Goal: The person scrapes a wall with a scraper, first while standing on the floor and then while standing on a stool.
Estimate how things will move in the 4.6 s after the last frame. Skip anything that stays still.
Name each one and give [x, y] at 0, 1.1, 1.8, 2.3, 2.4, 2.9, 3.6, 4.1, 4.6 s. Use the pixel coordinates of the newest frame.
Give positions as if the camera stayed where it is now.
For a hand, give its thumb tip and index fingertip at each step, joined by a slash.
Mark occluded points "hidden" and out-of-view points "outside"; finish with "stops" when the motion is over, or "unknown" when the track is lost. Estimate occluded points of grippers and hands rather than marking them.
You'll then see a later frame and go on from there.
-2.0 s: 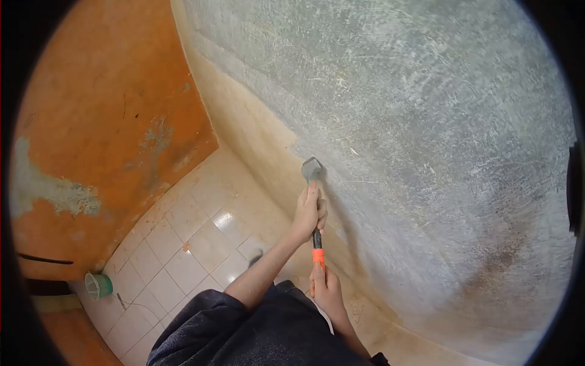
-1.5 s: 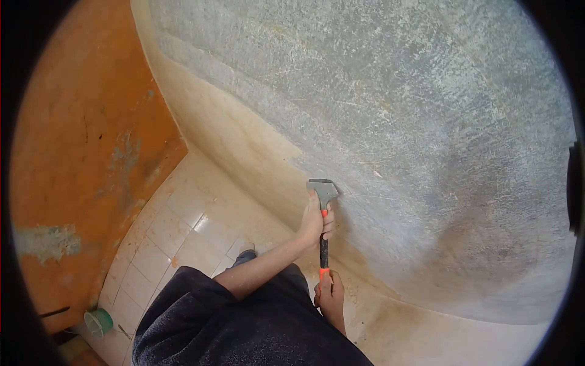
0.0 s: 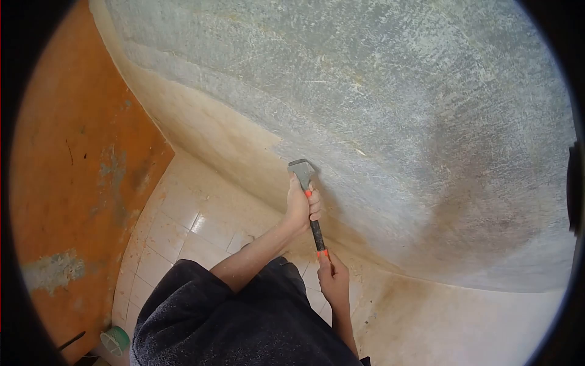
scraper with black and orange handle: [315, 227] [298, 218] [295, 215] [297, 217] [292, 214] stops
left hand: [294, 174]/[312, 189] [278, 166]/[294, 181] [271, 162]/[289, 176] [278, 164]/[294, 180] [271, 161]/[288, 176] [269, 160]/[284, 173] stops
right hand: [322, 254]/[317, 254] [304, 251]/[304, 242] [303, 246]/[304, 234] [305, 248]/[306, 235] [304, 248]/[305, 235] [298, 244]/[300, 232] [302, 248]/[304, 234] [300, 246]/[303, 230] [304, 247]/[308, 228]

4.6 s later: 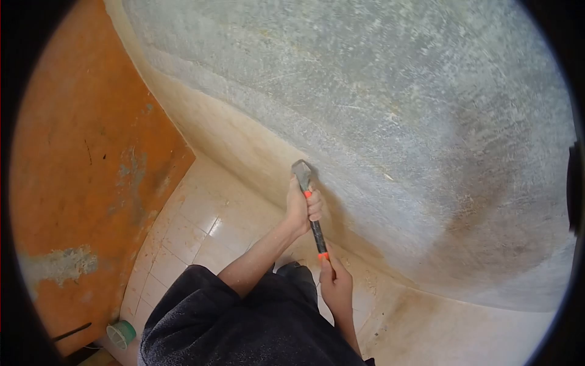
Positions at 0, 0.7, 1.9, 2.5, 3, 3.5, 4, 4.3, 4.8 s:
scraper with black and orange handle: [316, 228] [379, 279] [350, 269] [353, 265] [362, 272] [356, 266] [358, 268] [360, 268] [349, 255]
left hand: [295, 174]/[311, 189] [371, 228]/[382, 241] [350, 227]/[354, 236] [348, 222]/[353, 233] [361, 230]/[364, 240] [352, 222]/[355, 232] [356, 222]/[359, 234] [358, 222]/[361, 234] [337, 208]/[346, 220]
right hand: [326, 263]/[330, 244] [381, 303]/[371, 316] [352, 289]/[347, 303] [356, 285]/[351, 303] [364, 291]/[358, 307] [362, 286]/[358, 303] [362, 288]/[355, 305] [365, 288]/[357, 305] [357, 279]/[352, 296]

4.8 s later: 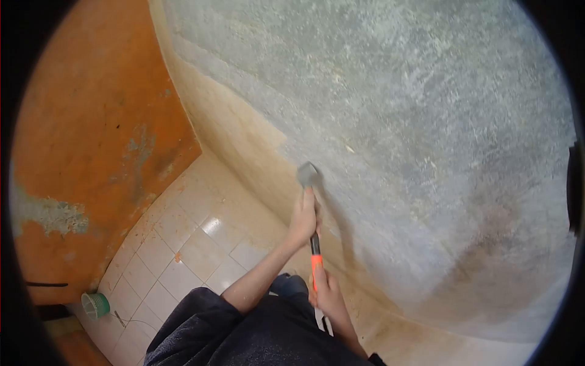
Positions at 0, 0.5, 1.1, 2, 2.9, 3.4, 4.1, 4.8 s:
scraper with black and orange handle: [314, 239] [323, 244] [322, 245] [324, 247] [323, 242] [316, 235] [304, 224] [315, 234]
left hand: [308, 188]/[317, 204] [308, 190]/[324, 201] [310, 188]/[323, 204] [314, 190]/[326, 205] [313, 189]/[322, 199] [307, 182]/[314, 193] [289, 167]/[299, 186] [308, 180]/[317, 193]
right hand: [320, 266]/[314, 285] [330, 275]/[319, 283] [323, 276]/[320, 274] [325, 278]/[327, 271] [327, 277]/[328, 267] [319, 272]/[323, 262] [308, 259]/[312, 250] [316, 270]/[320, 261]

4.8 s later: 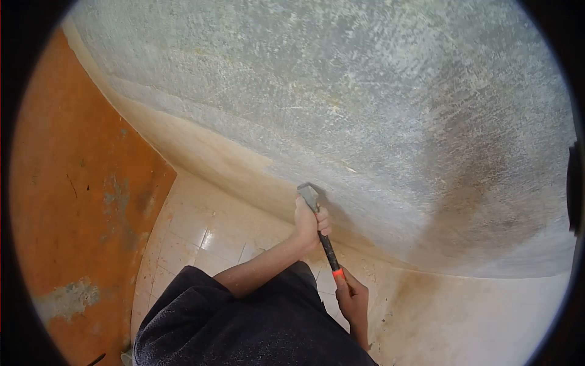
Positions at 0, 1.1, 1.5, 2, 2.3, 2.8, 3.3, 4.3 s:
scraper with black and orange handle: [327, 246] [325, 248] [329, 249] [317, 243] [315, 242] [317, 242] [300, 237] [300, 235]
left hand: [303, 195]/[317, 206] [304, 198]/[316, 210] [306, 195]/[316, 206] [296, 192]/[306, 202] [295, 192]/[305, 202] [291, 188]/[301, 198] [279, 187]/[290, 196] [276, 184]/[284, 191]
right hand: [339, 279]/[338, 268] [336, 280]/[336, 269] [339, 282]/[340, 271] [331, 276]/[332, 263] [328, 275]/[331, 262] [329, 273]/[330, 260] [313, 273]/[315, 259] [314, 271]/[315, 256]

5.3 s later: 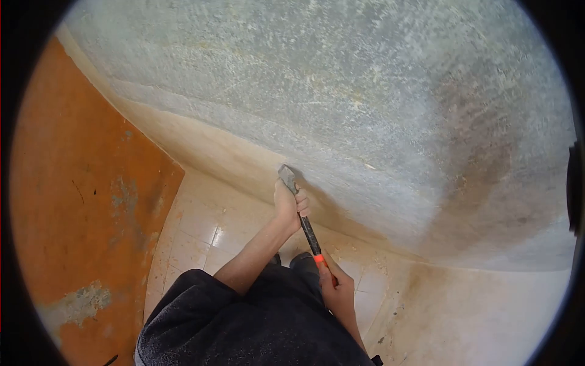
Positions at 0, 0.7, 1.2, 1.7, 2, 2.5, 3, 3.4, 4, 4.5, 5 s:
scraper with black and orange handle: [309, 232] [312, 235] [307, 230] [302, 228] [309, 227] [353, 250] [335, 242] [339, 243] [335, 240] [313, 231] [320, 239]
left hand: [286, 180]/[295, 186] [291, 181]/[301, 189] [282, 179]/[291, 186] [281, 177]/[289, 185] [282, 176]/[289, 184] [331, 198]/[341, 207] [307, 188]/[319, 196] [313, 190]/[327, 200] [306, 189]/[319, 197] [289, 183]/[301, 191] [295, 184]/[307, 195]
right hand: [323, 270]/[326, 255] [324, 272]/[328, 257] [321, 268]/[323, 252] [317, 267]/[319, 251] [327, 264]/[330, 244] [368, 282]/[358, 289] [352, 272]/[347, 282] [353, 276]/[349, 286] [352, 275]/[350, 287] [334, 262]/[330, 275] [335, 270]/[330, 283]

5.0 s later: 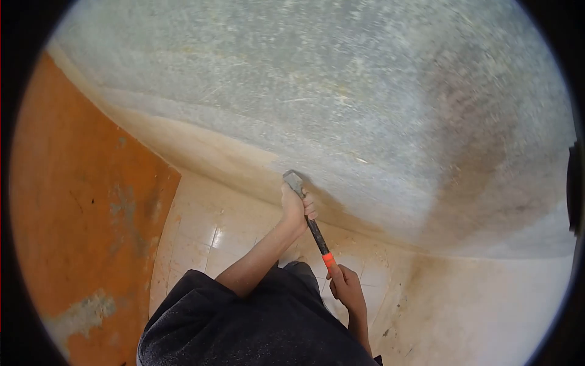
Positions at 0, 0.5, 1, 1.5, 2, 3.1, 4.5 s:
scraper with black and orange handle: [317, 235] [351, 249] [365, 251] [359, 246] [352, 246] [352, 247] [339, 240]
left hand: [289, 182]/[302, 192] [330, 198]/[343, 210] [346, 204]/[356, 213] [336, 203]/[347, 210] [328, 197]/[339, 207] [332, 200]/[343, 209] [314, 190]/[325, 199]
right hand: [334, 266]/[329, 279] [363, 276]/[357, 289] [375, 274]/[371, 285] [370, 274]/[367, 284] [363, 270]/[360, 283] [362, 273]/[357, 289] [351, 267]/[348, 280]

